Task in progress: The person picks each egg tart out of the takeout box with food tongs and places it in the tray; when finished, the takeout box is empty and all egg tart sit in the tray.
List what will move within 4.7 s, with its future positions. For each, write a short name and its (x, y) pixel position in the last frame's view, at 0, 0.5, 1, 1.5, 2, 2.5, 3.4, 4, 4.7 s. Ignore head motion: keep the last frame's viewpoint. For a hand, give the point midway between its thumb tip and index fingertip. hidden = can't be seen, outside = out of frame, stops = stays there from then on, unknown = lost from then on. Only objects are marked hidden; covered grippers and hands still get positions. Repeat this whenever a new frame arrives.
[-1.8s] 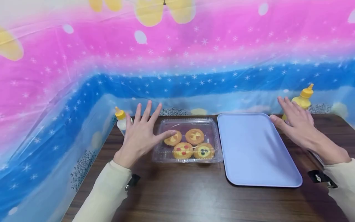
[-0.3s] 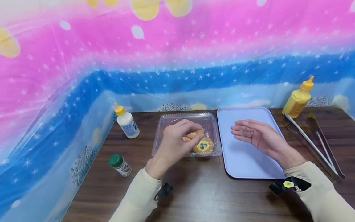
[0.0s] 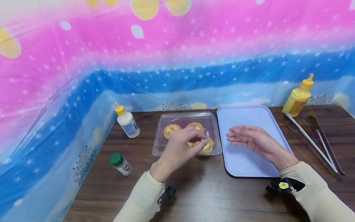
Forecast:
left hand: (203, 140) (207, 147) (208, 151) (208, 151) (206, 151) (205, 151) (206, 150) stops
right hand: (226, 130) (219, 142) (216, 149) (216, 151) stops

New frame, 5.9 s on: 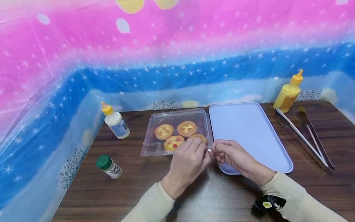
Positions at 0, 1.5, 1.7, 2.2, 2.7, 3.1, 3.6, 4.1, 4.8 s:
left hand: (199, 148) (185, 134) (177, 134) (158, 136) (154, 138) (151, 140) (150, 142) stops
right hand: (210, 150) (208, 151) (208, 151) (208, 151) (208, 151) (209, 148) (209, 142) stops

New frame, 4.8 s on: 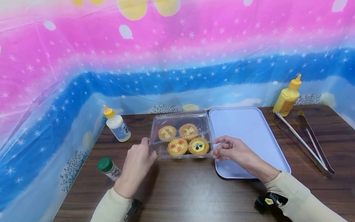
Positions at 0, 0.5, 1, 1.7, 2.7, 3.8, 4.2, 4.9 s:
egg tart with yellow fruit pieces: (167, 133) (168, 133) (167, 133) (167, 134) (166, 135) (165, 142) (164, 145) (165, 149)
left hand: (149, 145) (147, 144) (147, 142) (146, 138) (145, 129) (137, 104) (140, 96) (146, 95)
right hand: (210, 146) (211, 145) (210, 144) (210, 142) (208, 141) (208, 149) (209, 153) (211, 160)

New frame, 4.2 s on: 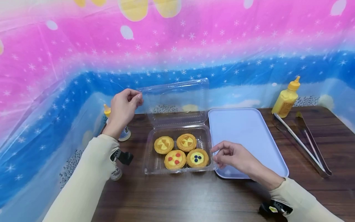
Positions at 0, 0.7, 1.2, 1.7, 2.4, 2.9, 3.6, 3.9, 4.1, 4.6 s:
clear plastic takeout box: (178, 136) (180, 139) (180, 142) (181, 147) stops
egg tart with yellow fruit pieces: (164, 145) (164, 149) (164, 151) (165, 155) stops
left hand: (140, 96) (146, 95) (151, 106) (153, 115) (153, 119) (155, 117) (152, 129) (151, 136) (150, 137) (150, 140)
right hand: (208, 153) (210, 160) (210, 164) (211, 167) (210, 166) stops

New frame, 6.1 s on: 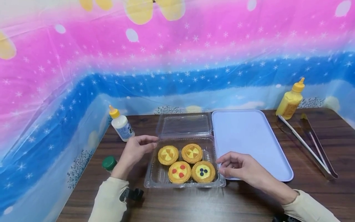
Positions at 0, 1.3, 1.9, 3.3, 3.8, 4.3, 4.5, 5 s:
metal food tongs: (308, 145) (308, 145) (307, 143) (279, 115) (243, 120) (210, 128) (200, 131) (187, 141)
right hand: (213, 164) (307, 131) (306, 144) (281, 121) (244, 125) (214, 133) (206, 136) (194, 143)

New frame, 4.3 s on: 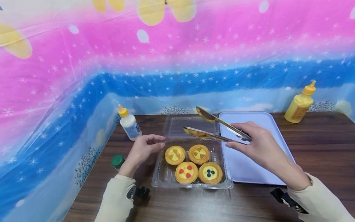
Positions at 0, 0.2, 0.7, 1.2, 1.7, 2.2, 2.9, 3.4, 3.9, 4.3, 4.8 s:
metal food tongs: (220, 129) (210, 132) (196, 142) (192, 148) (193, 153) stops
right hand: (222, 134) (214, 137) (201, 143) (198, 149) (197, 153) (197, 154) (197, 155) (197, 158) stops

